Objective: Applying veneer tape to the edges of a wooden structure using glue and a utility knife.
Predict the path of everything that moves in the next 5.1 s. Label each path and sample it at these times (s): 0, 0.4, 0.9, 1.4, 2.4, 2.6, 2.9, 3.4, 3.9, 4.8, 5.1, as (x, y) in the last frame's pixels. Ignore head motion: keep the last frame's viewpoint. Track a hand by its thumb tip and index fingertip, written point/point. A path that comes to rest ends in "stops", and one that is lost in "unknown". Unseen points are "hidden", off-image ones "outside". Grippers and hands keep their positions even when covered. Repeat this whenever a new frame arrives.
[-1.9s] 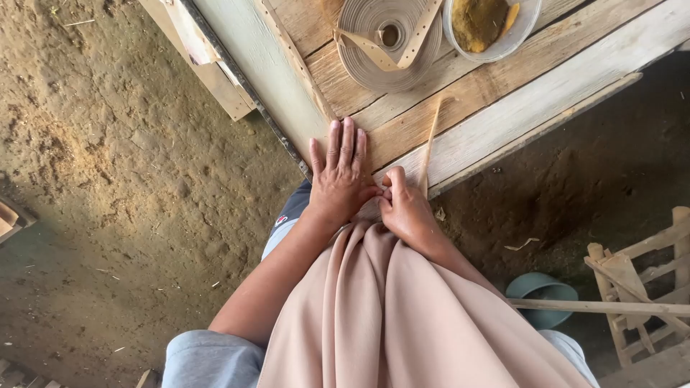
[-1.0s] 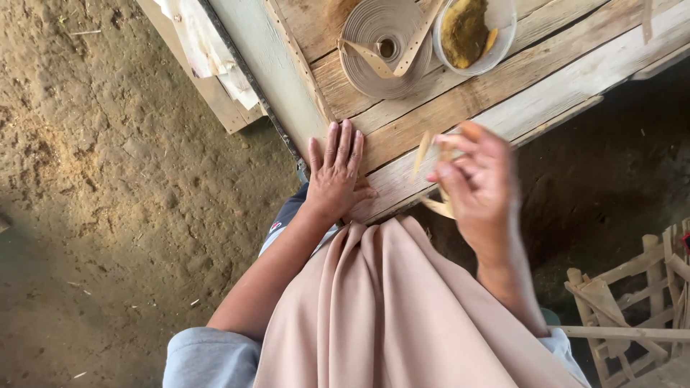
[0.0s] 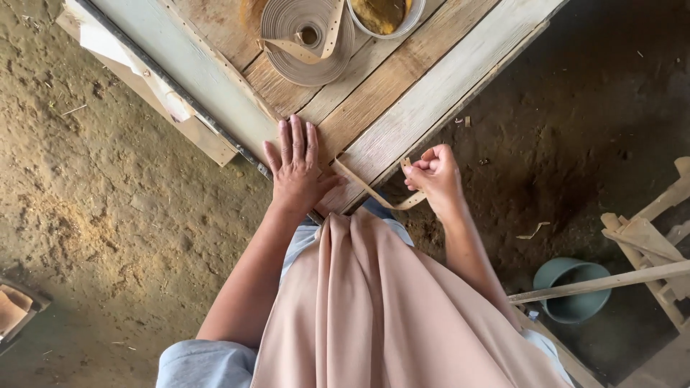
short strip of tan veneer tape: (386, 203) (381, 192) (396, 174) (381, 147) (388, 162) (404, 159) (393, 171) hidden hidden hidden hidden
right hand: (407, 168)/(423, 159) (404, 166)/(426, 154) (399, 182)/(405, 174) (389, 165)/(376, 138) (377, 178)/(393, 143) (398, 161)/(399, 147) (404, 136)/(402, 147) (333, 127)/(327, 113) (205, 65)/(196, 64) (167, 73)/(147, 40) (180, 77)/(163, 52)

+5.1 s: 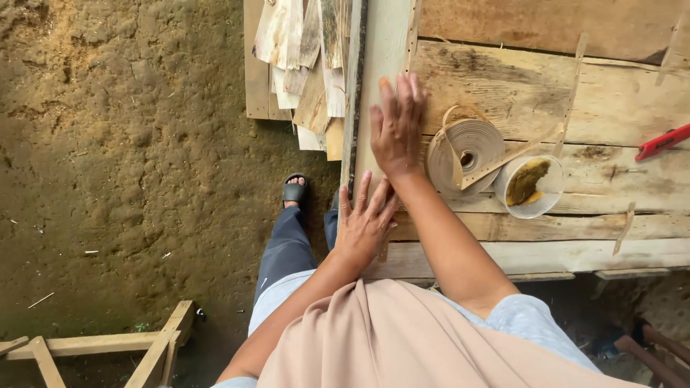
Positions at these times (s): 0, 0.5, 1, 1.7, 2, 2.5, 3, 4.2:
left hand: (390, 223)/(399, 190) (394, 226)/(374, 201) (372, 217)/(378, 203) (421, 166)/(422, 146) (414, 151)/(417, 126) (384, 127)/(410, 116) (405, 121)/(417, 87) (408, 63)/(420, 34)
right hand: (375, 104)/(383, 79) (370, 142)/(378, 122) (373, 172)/(383, 158) (384, 220)/(375, 217) (440, 170)/(436, 171) outside outside outside

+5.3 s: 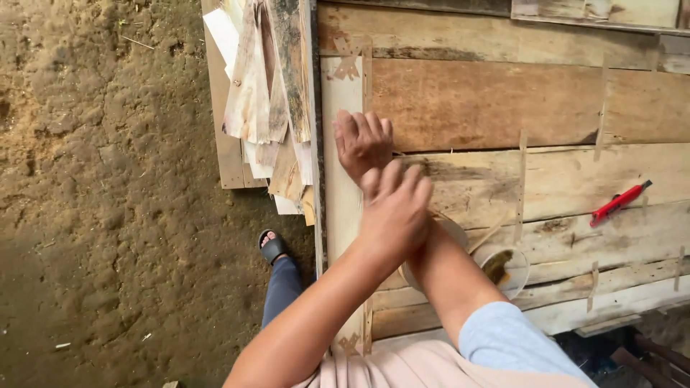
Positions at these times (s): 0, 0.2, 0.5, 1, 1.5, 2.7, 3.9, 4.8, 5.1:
left hand: (412, 207)/(424, 194) (443, 200)/(416, 198) (443, 206)/(428, 200) (411, 195)/(405, 186) (400, 209)/(403, 191) (394, 227)/(402, 211) (384, 217)/(396, 209) (374, 205)/(367, 148) (379, 203)/(377, 148)
right hand: (332, 126)/(341, 116) (334, 141)/(341, 127) (328, 171)/(332, 142) (327, 169)/(339, 164) (326, 214)/(330, 186) (328, 239)/(329, 215) (357, 274)/(352, 261) (361, 270)/(358, 273) (366, 271)/(360, 272)

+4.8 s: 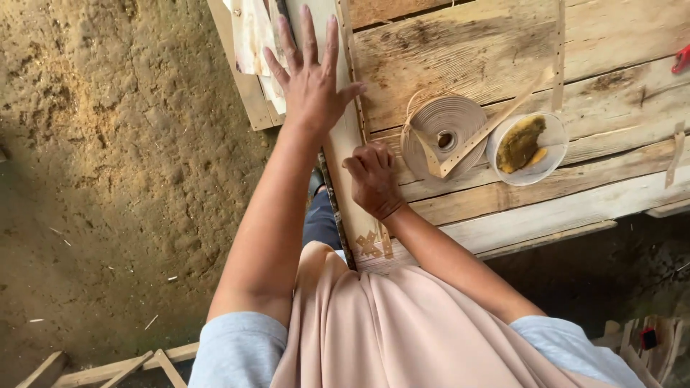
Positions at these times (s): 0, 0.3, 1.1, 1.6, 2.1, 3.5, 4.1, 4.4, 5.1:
left hand: (364, 94)/(335, 20) (366, 89)/(349, 19) (418, 43)/outside (410, 92)/(406, 51) (413, 84)/(412, 45) (409, 162)/(395, 136) (390, 176)/(383, 152) (413, 190)/(402, 165) (384, 197)/(383, 173)
right hand: (354, 163)/(350, 167) (360, 164)/(352, 165) (361, 170)/(354, 166) (369, 178)/(365, 192) (383, 183)/(376, 184) (420, 212)/(419, 195) stops

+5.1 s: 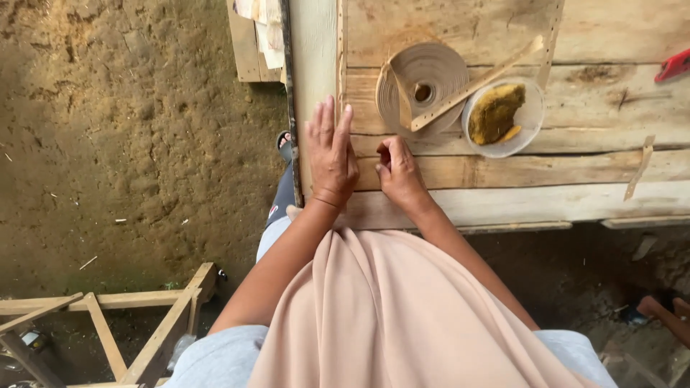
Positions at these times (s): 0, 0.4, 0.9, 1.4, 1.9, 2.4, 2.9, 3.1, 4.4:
left hand: (346, 139)/(349, 108) (371, 158)/(371, 124) (367, 118)/(364, 86) (376, 117)/(373, 80) (357, 97)/(364, 60) (371, 112)/(380, 68) (335, 133)/(353, 109) (334, 171)/(337, 146) (386, 5)/outside
right hand: (380, 167)/(380, 150) (383, 166)/(379, 150) (381, 166)/(383, 153) (383, 168)/(380, 151) (378, 169)/(379, 151) (382, 167)/(380, 147) (379, 167)/(381, 154) (377, 170)/(378, 157) (366, 168)/(378, 157)

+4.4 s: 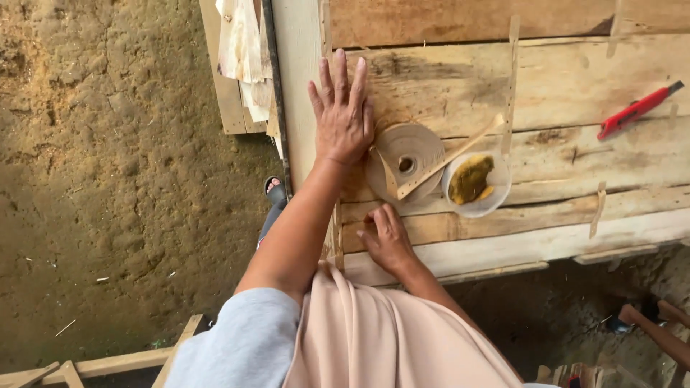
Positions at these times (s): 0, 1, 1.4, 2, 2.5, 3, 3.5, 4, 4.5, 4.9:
short strip of tan veneer tape: hidden hidden hidden hidden hidden (447, 318) (447, 318) (393, 321) (388, 325) (421, 341)
left hand: (369, 100)/(362, 60) (324, 8)/outside outside (341, 99)/(335, 61) (325, 237)/(344, 231) (352, 286)/(369, 291) (352, 313)/(368, 312) (367, 328)/(384, 324) (382, 311)/(398, 291) (425, 334)/(434, 309)
right hand: (360, 232)/(370, 221) (357, 229)/(364, 220) (357, 227)/(363, 219) (356, 231)/(363, 218) (362, 245)/(362, 234) (376, 260)/(374, 248) (405, 270)/(406, 259) (400, 298)/(403, 295) (396, 320)/(402, 313) (440, 311)/(443, 308)

